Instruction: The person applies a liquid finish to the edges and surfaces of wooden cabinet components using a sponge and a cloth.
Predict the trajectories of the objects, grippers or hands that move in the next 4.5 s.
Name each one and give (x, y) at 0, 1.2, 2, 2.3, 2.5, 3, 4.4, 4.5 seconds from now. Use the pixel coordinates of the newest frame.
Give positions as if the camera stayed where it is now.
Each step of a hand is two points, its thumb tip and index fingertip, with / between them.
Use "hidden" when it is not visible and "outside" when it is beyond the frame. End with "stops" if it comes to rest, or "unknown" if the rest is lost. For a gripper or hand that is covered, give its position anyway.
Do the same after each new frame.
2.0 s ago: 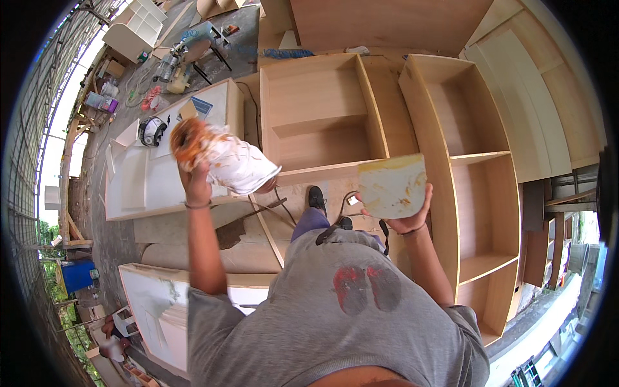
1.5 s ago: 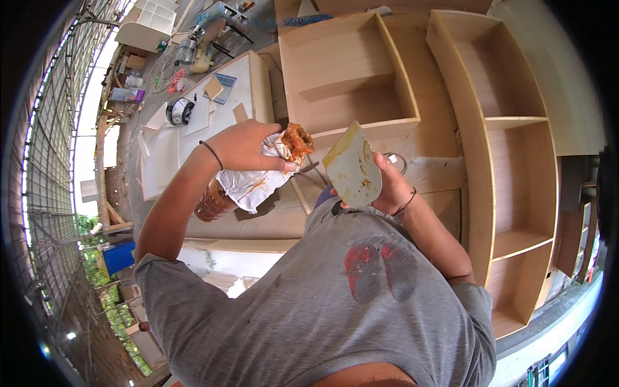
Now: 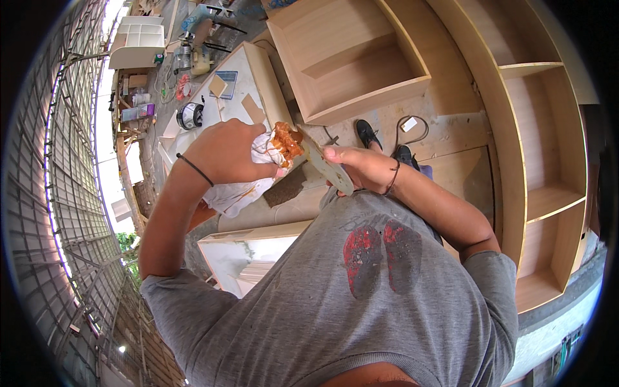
cloth-wrapped glue bottle: (242, 184) (263, 162) (317, 171) stops
white glue-stained spreader: (325, 162) (301, 117) (409, 102) (414, 98) (416, 102) (417, 97) (400, 102) (400, 101)
left hand: (277, 173)/(252, 143) (268, 163)/(259, 146) (314, 184)/(309, 164) stops
right hand: (324, 151)/(309, 160) (353, 130)/(282, 83) (396, 114)/(411, 96) (402, 111)/(415, 93) (404, 116)/(417, 99) (407, 111)/(418, 94) (389, 115)/(401, 99) (389, 114)/(401, 98)

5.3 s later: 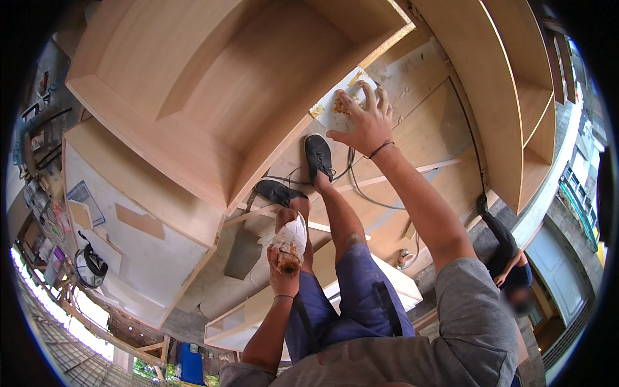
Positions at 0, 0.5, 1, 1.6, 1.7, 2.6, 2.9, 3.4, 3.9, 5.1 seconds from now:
cloth-wrapped glue bottle: (289, 244) (289, 244) (289, 246) (287, 244) (287, 246) (266, 251) (263, 250) (264, 253) stops
white glue-stained spreader: (343, 103) (349, 102) (324, 125) (335, 123) (347, 133) (312, 155) (313, 142) (291, 165) (292, 162) (276, 188)
left hand: (301, 262)/(276, 248) (301, 262)/(276, 248) (302, 263)/(275, 249) (298, 262)/(274, 249) (299, 263)/(273, 249) (275, 272)/(254, 254) (272, 270)/(250, 253) (273, 272)/(251, 255) stops
right hand: (333, 136)/(340, 95) (341, 135)/(347, 94) (315, 158)/(318, 117) (326, 156)/(330, 115) (334, 165)/(338, 126) (306, 188)/(309, 149) (307, 174)/(309, 136) (284, 194)/(284, 159) (288, 193)/(287, 157) (271, 216)/(268, 186)

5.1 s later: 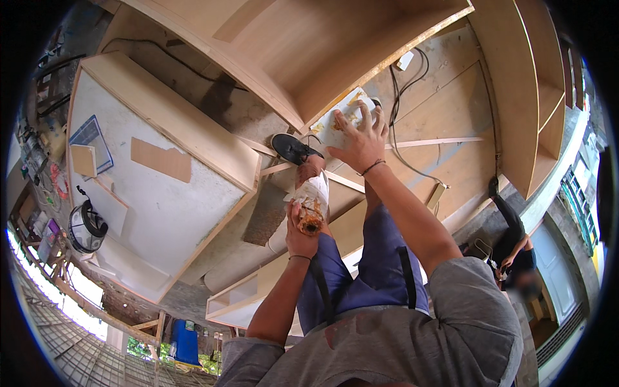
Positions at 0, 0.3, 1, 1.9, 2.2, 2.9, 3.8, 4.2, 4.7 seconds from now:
white glue-stained spreader: (343, 120) (351, 111) (357, 125) (334, 134) (329, 132) (324, 138) (363, 100) (363, 94) (424, 175)
left hand: (320, 222)/(298, 203) (320, 222)/(298, 202) (320, 221)/(298, 203) (317, 222)/(294, 203) (316, 222)/(294, 203) (315, 221)/(292, 202) (323, 220)/(302, 200) (321, 218)/(301, 199) (302, 212)/(283, 186)
right hand: (333, 151)/(336, 116) (338, 141)/(345, 104) (345, 155)/(351, 118) (321, 165)/(326, 130) (317, 164)/(321, 128) (312, 170)/(317, 134) (351, 132)/(357, 96) (346, 131)/(352, 94) (404, 198)/(416, 170)

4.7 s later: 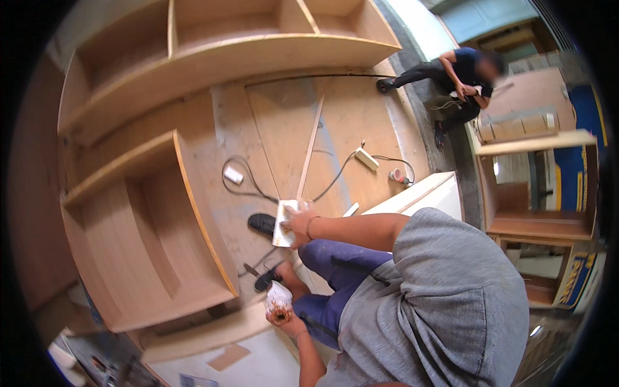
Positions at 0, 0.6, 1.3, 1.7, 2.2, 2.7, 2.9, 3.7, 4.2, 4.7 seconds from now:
cloth-wrapped glue bottle: (279, 302) (245, 323) outside outside outside outside outside outside outside outside
white glue-stained spreader: (287, 223) (284, 192) (237, 231) (205, 258) (179, 307) (202, 357) (213, 370) outside outside outside
left hand: (290, 308)/(266, 312) (261, 332)/(229, 343) outside outside outside/(126, 380) outside/(114, 384) outside/(109, 367) outside/(129, 379) outside/(127, 376) outside/(157, 386)
right hand: (295, 250)/(283, 226) (273, 195)/(271, 183) (212, 262)/(190, 306) (205, 247)/(188, 260) (186, 293)/(162, 291) (230, 362)/(196, 339) (250, 379)/(208, 355) outside outside outside

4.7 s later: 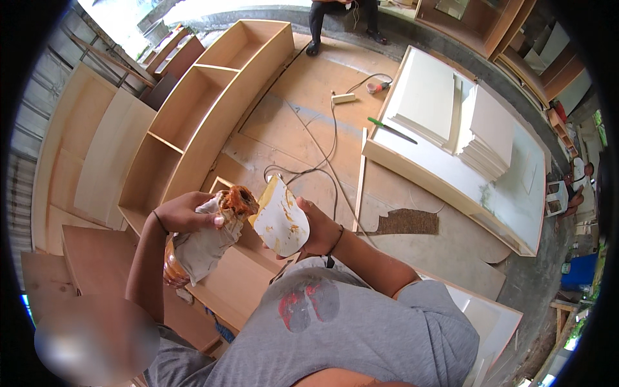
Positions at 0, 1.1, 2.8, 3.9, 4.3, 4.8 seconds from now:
cloth-wrapped glue bottle: (206, 237) (200, 235) (195, 294) (291, 313) (288, 319) (286, 323)
white glue-stained spreader: (280, 217) (278, 227) (233, 296) (312, 248) (314, 244) (316, 241)
left hand: (221, 224)/(225, 210) (228, 230)/(219, 210) (206, 294)/(205, 269) (293, 326)/(285, 302) (289, 334)/(278, 314) (288, 335)/(274, 322)
right hand: (301, 195)/(264, 212) (290, 212)/(267, 225) (232, 309)/(227, 278) (310, 268)/(307, 245) (312, 262)/(309, 242) (316, 259)/(312, 240)

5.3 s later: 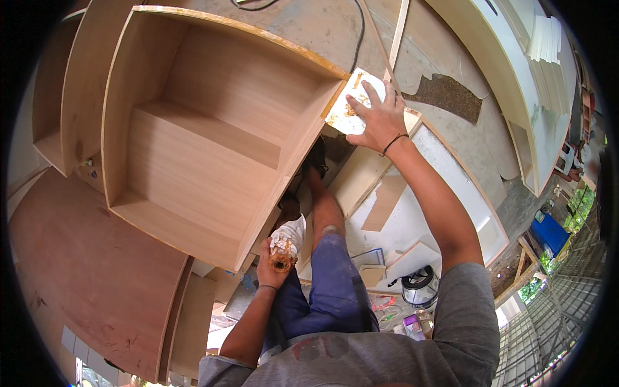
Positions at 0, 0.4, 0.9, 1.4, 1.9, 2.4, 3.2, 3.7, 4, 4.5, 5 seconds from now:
cloth-wrapped glue bottle: (286, 242) (292, 239) (290, 241) (287, 241) (284, 243) (283, 249) (275, 259) stops
white glue-stained spreader: (355, 103) (356, 105) (335, 131) (335, 129) (340, 130) (342, 129) (324, 153) (321, 157) (319, 151) stops
left hand: (292, 261)/(269, 239) (296, 261)/(278, 233) (293, 260)/(277, 233) (289, 259)/(273, 232) (285, 260)/(269, 233) (285, 268)/(269, 241) (277, 275)/(263, 251) stops
right hand: (353, 136)/(349, 99) (354, 138)/(349, 100) (329, 162)/(325, 127) (334, 163)/(330, 125) (338, 162)/(333, 125) (339, 161)/(335, 123) (320, 183)/(315, 151) (318, 188)/(314, 154) (317, 182)/(313, 148) (323, 180)/(316, 145) (322, 180)/(314, 145)

